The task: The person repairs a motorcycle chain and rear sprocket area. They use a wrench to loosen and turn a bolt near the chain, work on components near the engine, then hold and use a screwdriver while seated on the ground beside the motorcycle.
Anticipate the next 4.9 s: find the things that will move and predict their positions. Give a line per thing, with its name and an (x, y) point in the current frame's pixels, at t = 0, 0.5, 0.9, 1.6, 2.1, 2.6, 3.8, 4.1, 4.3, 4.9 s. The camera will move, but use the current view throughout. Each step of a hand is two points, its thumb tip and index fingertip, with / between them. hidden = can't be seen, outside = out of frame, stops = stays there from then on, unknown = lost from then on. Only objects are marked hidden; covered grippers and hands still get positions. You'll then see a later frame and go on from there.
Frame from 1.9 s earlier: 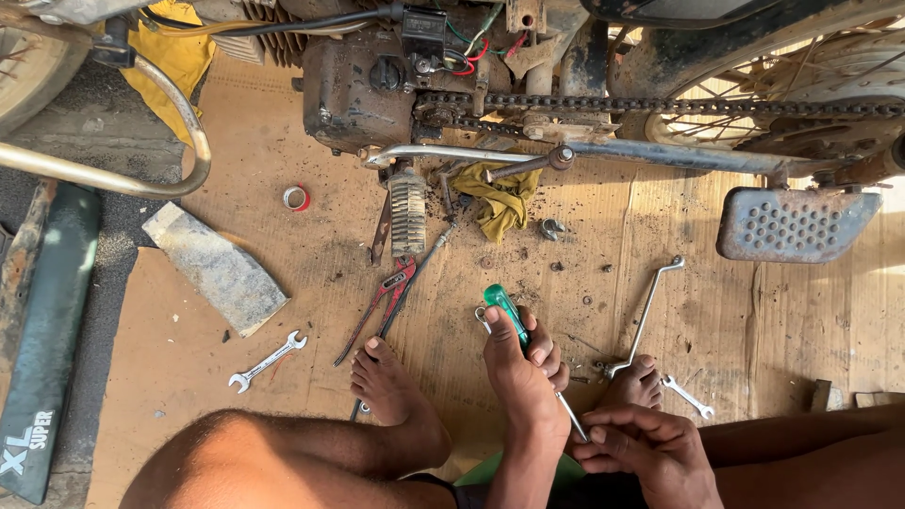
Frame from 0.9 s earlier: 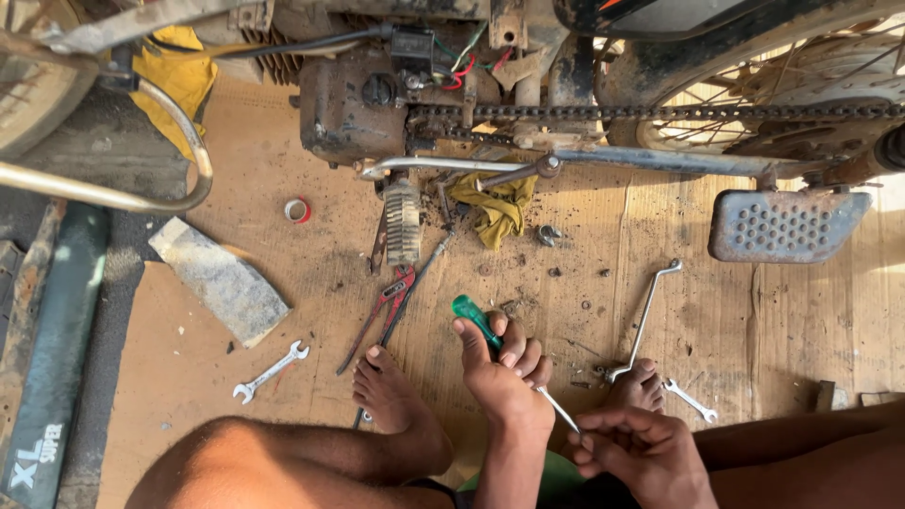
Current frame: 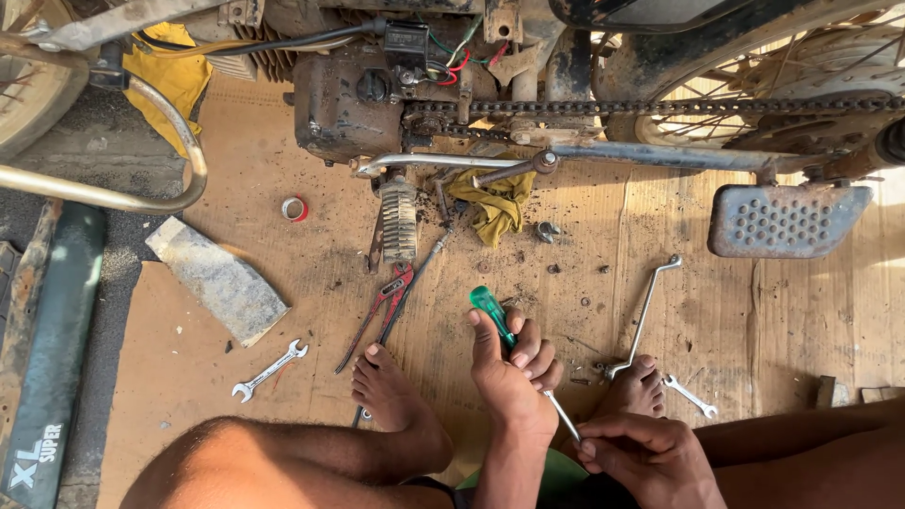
left hand: (466, 312)/(513, 332) (467, 312)/(515, 333) (459, 318)/(508, 333) (462, 320)/(511, 336) (460, 318)/(509, 334) (469, 311)/(497, 310) (491, 306)/(502, 334) (489, 308)/(506, 327) (489, 310)/(509, 324) (481, 313)/(506, 319)
right hand: (594, 451)/(584, 432) (602, 444)/(587, 425) (593, 439)/(587, 424) (605, 431)/(604, 412) (610, 446)/(601, 428) (613, 435)/(600, 418) (601, 444)/(592, 423) (602, 446)/(591, 426) (595, 447)/(589, 427) (622, 429)/(611, 410)

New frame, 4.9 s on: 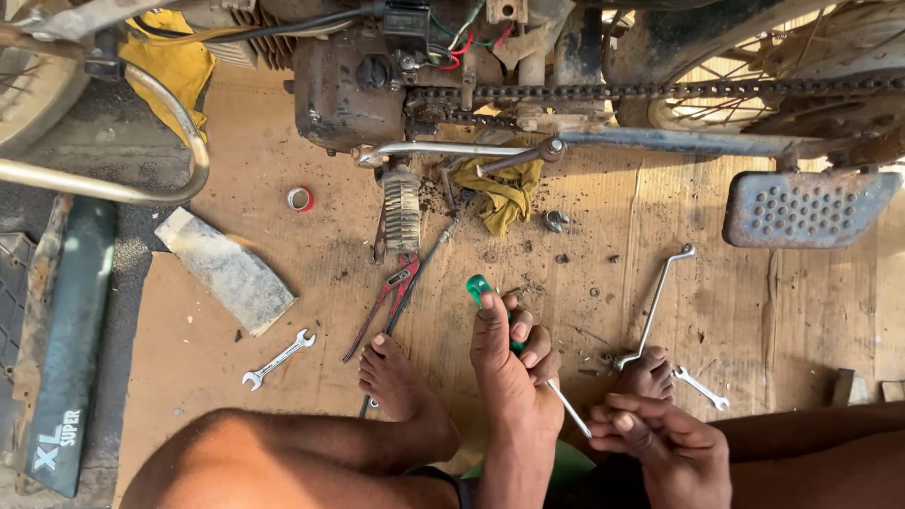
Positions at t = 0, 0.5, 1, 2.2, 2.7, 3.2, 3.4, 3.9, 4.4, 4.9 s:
green-handled screwdriver: (525, 353) (526, 354) (517, 359) (521, 361) (517, 363) (520, 355) (521, 355) (529, 355) (543, 358) (545, 356)
left hand: (480, 302)/(506, 307) (504, 295)/(509, 324) (507, 293)/(500, 323) (471, 302)/(501, 319) (458, 314)/(497, 315) (479, 302)/(506, 310) (483, 301)/(509, 308) (502, 301)/(526, 308) (523, 303)/(548, 313) (530, 302)/(554, 311)
right hand: (626, 417)/(615, 397) (619, 433)/(607, 412) (601, 438)/(595, 416) (618, 426)/(600, 409) (608, 441)/(597, 427) (608, 445)/(594, 430) (608, 445)/(594, 432) (596, 450)/(585, 437) (591, 456)/(581, 453) (590, 456)/(579, 449)

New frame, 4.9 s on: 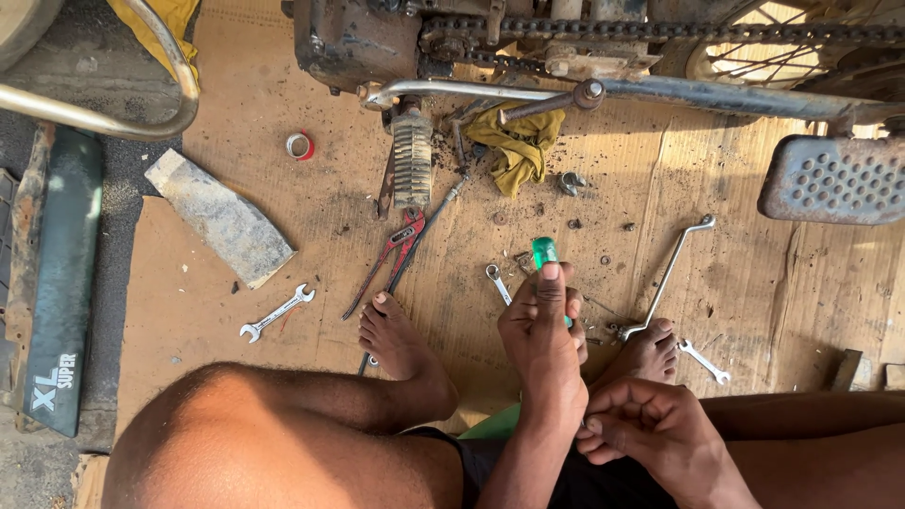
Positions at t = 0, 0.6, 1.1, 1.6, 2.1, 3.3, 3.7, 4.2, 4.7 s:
green-handled screwdriver: (564, 322) (565, 320) (561, 317) (548, 306) (542, 298) (455, 289) (453, 292) (487, 307) (458, 283)
dirty mustard-yellow rag: (518, 147) (518, 147) (518, 147) (518, 147) (518, 147) (518, 147) (519, 132) (499, 159) (583, 230)
left hand: (552, 266)/(575, 277) (556, 268)/(579, 273) (535, 267)/(564, 266) (476, 251)/(524, 234) (473, 241)/(504, 209) (384, 261)/(422, 263) (382, 267)/(417, 276) (422, 272)/(450, 290) (403, 258)/(438, 282)
right hand: (600, 423)/(589, 416) (599, 415)/(589, 406) (605, 425)/(596, 409) (664, 393)/(641, 365) (647, 381)/(626, 362) (547, 197)/(564, 172) (560, 132)/(550, 133) (529, 132)/(559, 107) (624, 231)/(605, 225)

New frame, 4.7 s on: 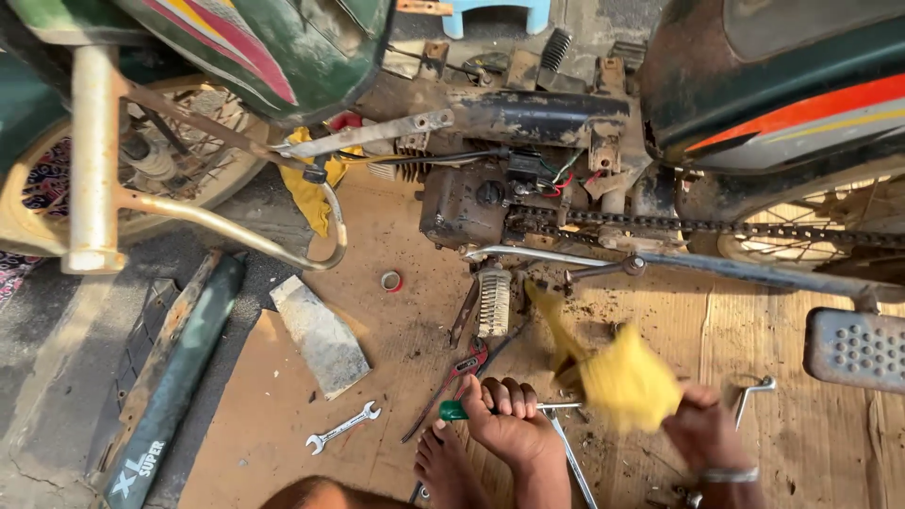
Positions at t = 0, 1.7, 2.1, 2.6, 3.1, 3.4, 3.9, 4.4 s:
green-handled screwdriver: (506, 409) (479, 420) (512, 396) (610, 387) (614, 403) (604, 429) (587, 381) (580, 400)
dirty mustard-yellow rag: (615, 373) (575, 340) (564, 326) stops
left hand: (463, 380)/(490, 404) (442, 392)/(457, 422) (476, 360)/(500, 368) (564, 378)/(551, 385) (541, 377)/(542, 376) (575, 396)/(561, 393) (569, 366)/(546, 364) (560, 374)/(540, 369)
right hand: (658, 385)/(640, 376) (644, 285)/(631, 278) (591, 348)/(575, 350) (585, 393)/(578, 400) (617, 414)/(621, 414) (628, 425)/(620, 423) outside outside

